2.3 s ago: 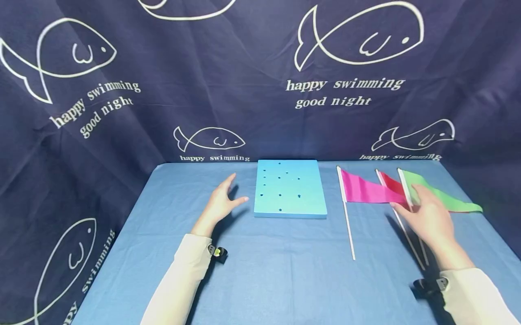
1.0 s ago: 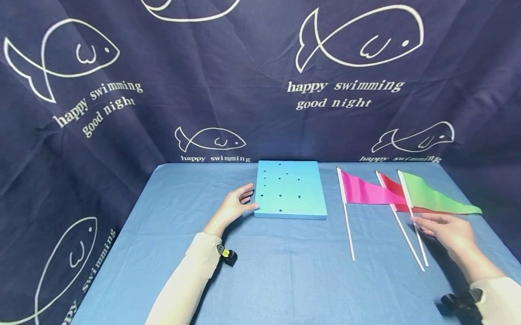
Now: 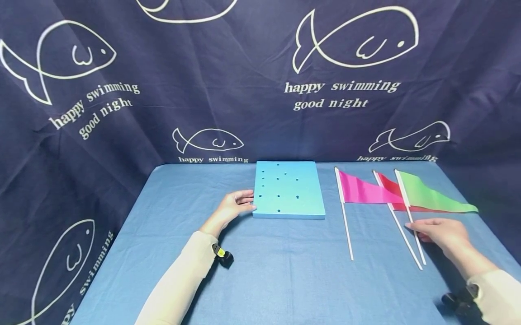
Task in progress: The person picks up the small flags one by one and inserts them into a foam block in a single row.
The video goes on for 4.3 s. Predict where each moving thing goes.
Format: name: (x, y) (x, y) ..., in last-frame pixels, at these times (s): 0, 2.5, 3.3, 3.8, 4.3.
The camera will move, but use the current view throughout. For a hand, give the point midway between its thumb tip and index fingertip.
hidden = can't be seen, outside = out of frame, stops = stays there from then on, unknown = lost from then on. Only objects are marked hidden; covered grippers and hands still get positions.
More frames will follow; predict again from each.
green flag on a white stick: (419, 195) hidden hidden (391, 132) (375, 122)

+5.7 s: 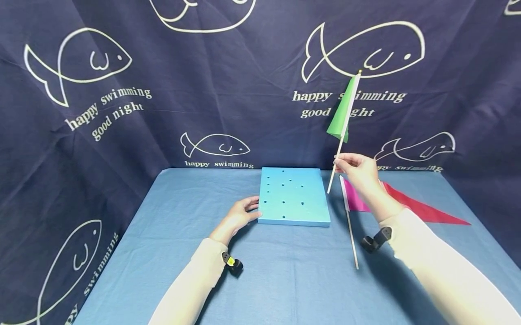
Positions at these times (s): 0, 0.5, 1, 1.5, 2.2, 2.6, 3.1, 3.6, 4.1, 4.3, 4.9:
green flag on a white stick: (341, 123) (325, 124) (319, 126) (315, 131) (311, 136) (309, 137) (306, 140) (304, 142) stops
right hand: (342, 159) (328, 162) (322, 162) (317, 167) (313, 173) (311, 174) (310, 176) (309, 177) (308, 178) (308, 179) (313, 181)

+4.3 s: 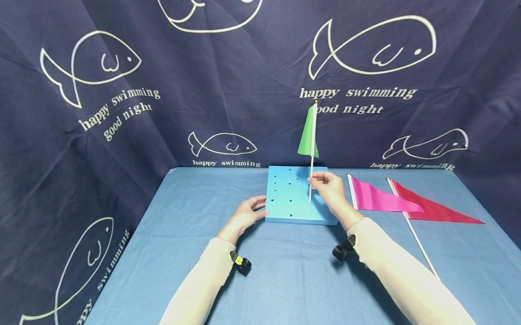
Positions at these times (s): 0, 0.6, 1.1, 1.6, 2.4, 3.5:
right hand: (315, 177) (320, 179) (330, 181) (343, 183) (400, 200) (417, 228)

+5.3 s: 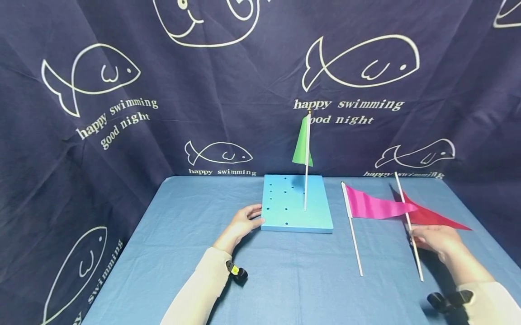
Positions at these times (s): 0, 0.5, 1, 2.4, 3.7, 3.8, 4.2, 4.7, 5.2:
red flag on a white stick: hidden hidden (395, 182) (360, 171) (321, 152) (319, 151) (309, 153) (302, 150) (299, 148)

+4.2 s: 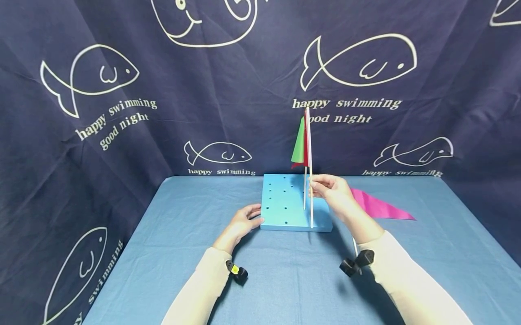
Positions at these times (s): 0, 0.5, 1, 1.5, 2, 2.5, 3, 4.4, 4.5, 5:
red flag on a white stick: (308, 152) (301, 149) (298, 147) (295, 145) (293, 147) (291, 149) (294, 152) stops
right hand: (314, 182) (300, 182) (297, 175) (292, 172) (290, 172) (289, 174) (293, 175) (299, 178) (301, 179) (327, 183)

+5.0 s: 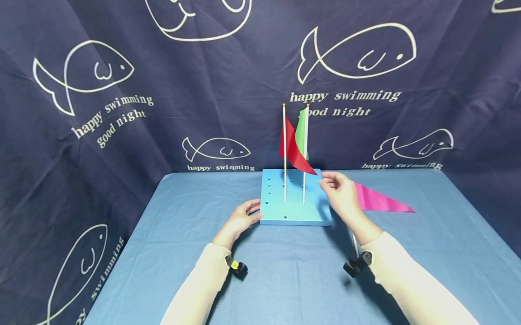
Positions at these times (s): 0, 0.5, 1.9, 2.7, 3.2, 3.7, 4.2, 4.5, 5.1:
pink flag on a white stick: (366, 200) (366, 200) (366, 200) (364, 198) (360, 196) (353, 183) (343, 160) (337, 153) (320, 142)
right hand: (326, 178) (345, 188) (359, 239) (364, 239) (365, 239) (368, 230) (358, 211) (350, 205) (333, 197)

